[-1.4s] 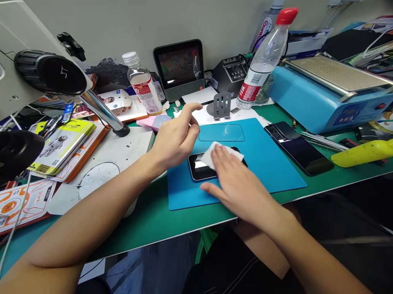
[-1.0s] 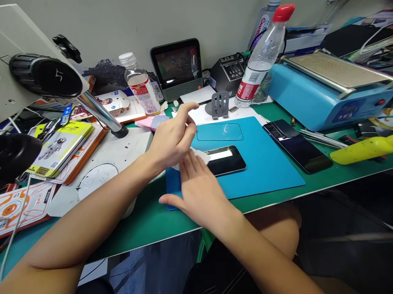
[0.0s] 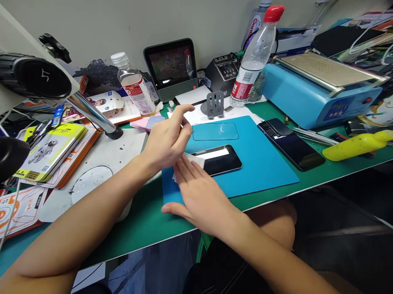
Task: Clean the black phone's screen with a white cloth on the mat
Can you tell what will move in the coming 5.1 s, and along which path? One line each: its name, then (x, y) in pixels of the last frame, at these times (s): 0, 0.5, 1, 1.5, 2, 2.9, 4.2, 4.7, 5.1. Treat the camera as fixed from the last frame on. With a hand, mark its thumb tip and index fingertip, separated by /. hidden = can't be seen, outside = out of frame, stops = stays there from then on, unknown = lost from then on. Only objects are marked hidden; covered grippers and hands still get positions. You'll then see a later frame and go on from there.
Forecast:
white cloth: (188, 166) (196, 156) (217, 157) (202, 170) (193, 165) (217, 163) (199, 159) (222, 161) (186, 169)
left hand: (187, 126)/(195, 111) (186, 126)/(194, 114) (189, 129)/(196, 127) (189, 128)/(196, 128) (189, 132)/(196, 129) (189, 128)/(193, 129) (189, 138)/(187, 144) stops
right hand: (158, 206)/(173, 161) (164, 192)/(187, 150) (196, 186)/(209, 149) (187, 215)/(196, 165) (169, 212)/(186, 159) (202, 200)/(209, 159) (167, 199)/(189, 152) (207, 195)/(216, 156) (165, 218)/(175, 165)

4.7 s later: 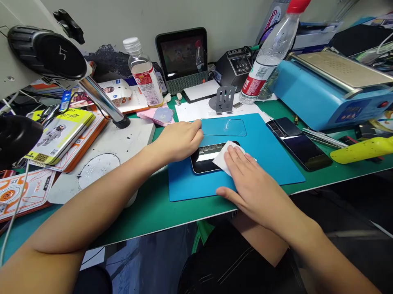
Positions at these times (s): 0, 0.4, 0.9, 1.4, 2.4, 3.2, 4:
white cloth: (231, 158) (195, 162) (221, 159) (221, 163) (212, 160) (214, 161) (229, 161)
left hand: (200, 130)/(197, 135) (199, 130)/(196, 137) (201, 130)/(198, 137) (200, 130)/(196, 136) (198, 130)/(194, 137) (189, 132)/(183, 143) (197, 177)/(192, 152)
right hand: (214, 189)/(224, 152) (173, 208)/(183, 158) (208, 195)/(208, 160) (215, 195)/(211, 162) (204, 189)/(200, 159) (206, 187)/(202, 160) (224, 183)/(218, 156)

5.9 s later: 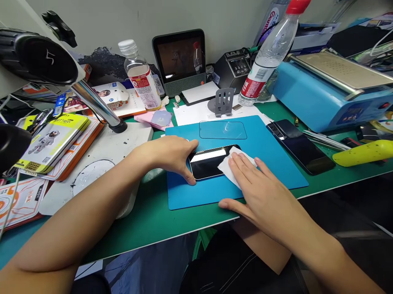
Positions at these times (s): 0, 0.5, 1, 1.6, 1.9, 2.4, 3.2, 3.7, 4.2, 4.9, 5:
white cloth: (235, 166) (205, 162) (217, 173) (218, 175) (210, 166) (204, 162) (208, 174) (205, 177) (194, 162) (240, 164) (242, 169)
left hand: (198, 186)/(190, 157) (196, 185)/(191, 157) (197, 184)/(190, 157) (198, 183)/(190, 157) (198, 182)/(190, 157) (195, 181)/(190, 157) (187, 173)/(187, 156) (184, 164)/(186, 155) (183, 149)/(188, 145) (193, 152)/(187, 152) (193, 152)/(187, 152)
right hand: (218, 201)/(228, 158) (191, 207)/(197, 162) (206, 207)/(206, 170) (209, 203)/(206, 171) (196, 190)/(198, 163) (189, 190)/(192, 161) (195, 197)/(194, 171) (196, 201)/(195, 173) (180, 185)/(185, 156) (229, 189)/(232, 156) (232, 194)/(235, 161)

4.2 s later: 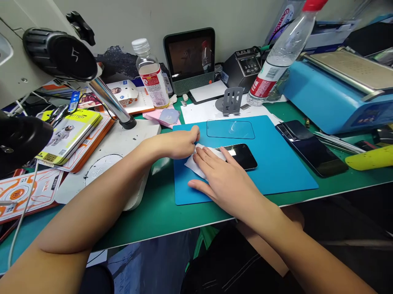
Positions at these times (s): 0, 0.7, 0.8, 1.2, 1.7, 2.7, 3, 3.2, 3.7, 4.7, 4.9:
white cloth: (201, 160) (248, 163) (250, 168) (252, 170) (228, 154) (248, 173) (248, 168) (229, 164) (233, 168) (225, 165) (206, 159)
left hand: (191, 147)/(196, 143) (201, 150)/(195, 150) (201, 150)/(195, 150) (201, 149)/(195, 151) (202, 144)/(195, 150) (204, 148)/(196, 153) (206, 147)/(197, 153) (205, 146)/(196, 152) (209, 144)/(196, 153) (216, 141)/(199, 154) (213, 142)/(198, 154)
right hand: (188, 181)/(193, 154) (236, 188)/(240, 155) (239, 193)/(243, 160) (241, 196)/(243, 162) (202, 178)/(219, 147) (238, 199)/(241, 166) (226, 193)/(244, 161) (200, 193)/(221, 156) (217, 196)/(224, 161) (206, 193)/(213, 158) (184, 193)/(198, 151)

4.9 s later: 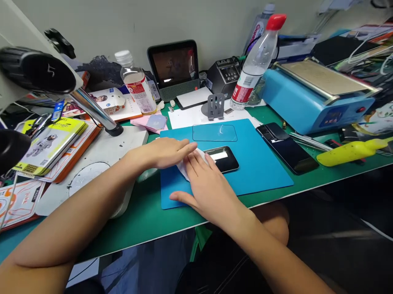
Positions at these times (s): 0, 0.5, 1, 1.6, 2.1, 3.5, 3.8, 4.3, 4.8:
white cloth: (190, 163) (219, 159) (201, 158) (201, 170) (202, 174) (190, 163) (213, 162) (222, 164) (227, 169)
left hand: (196, 147)/(184, 158) (189, 152)/(183, 158) (189, 147)/(182, 156) (189, 146)/(181, 157) (186, 138)/(178, 148) (179, 149)/(174, 155) (185, 142)/(176, 149) (195, 186)/(183, 156) (190, 177)/(187, 159)
right hand: (169, 198)/(183, 156) (202, 179)/(214, 150) (172, 186)/(196, 154) (185, 199)/(192, 166) (190, 210)/(195, 168) (166, 203)/(182, 158) (204, 194)/(206, 160) (211, 190)/(214, 158) (224, 194)/(221, 161)

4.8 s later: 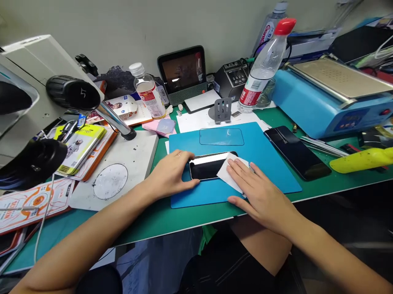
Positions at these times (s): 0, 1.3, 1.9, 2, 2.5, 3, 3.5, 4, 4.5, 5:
white cloth: (232, 171) (224, 144) (205, 153) (187, 155) (216, 165) (225, 166) (233, 168) (231, 166) stops
black phone with silver edge: (215, 166) (209, 156) (204, 160) (208, 158) (204, 160) (203, 161) (203, 162) (201, 163) (197, 163) (197, 163)
clear glass screen protector: (221, 136) (221, 136) (221, 136) (221, 136) (221, 136) (221, 136) (221, 136) (222, 135) (211, 138) (179, 144)
left hand: (197, 178)/(194, 161) (192, 172)/(188, 159) (191, 174)/(191, 146) (190, 174)/(192, 140) (192, 176)/(194, 144) (192, 178)/(196, 150) (191, 177)/(198, 153) (191, 178)/(197, 155) (199, 169)/(196, 145) (188, 162)/(185, 130)
right hand: (229, 194)/(226, 164) (231, 159)/(220, 153) (201, 191)/(199, 154) (183, 198)/(183, 156) (208, 200)/(210, 158) (218, 196)/(221, 161) (250, 164)/(243, 165) (223, 141)/(221, 117) (218, 151)/(212, 135) (191, 175)/(184, 149)

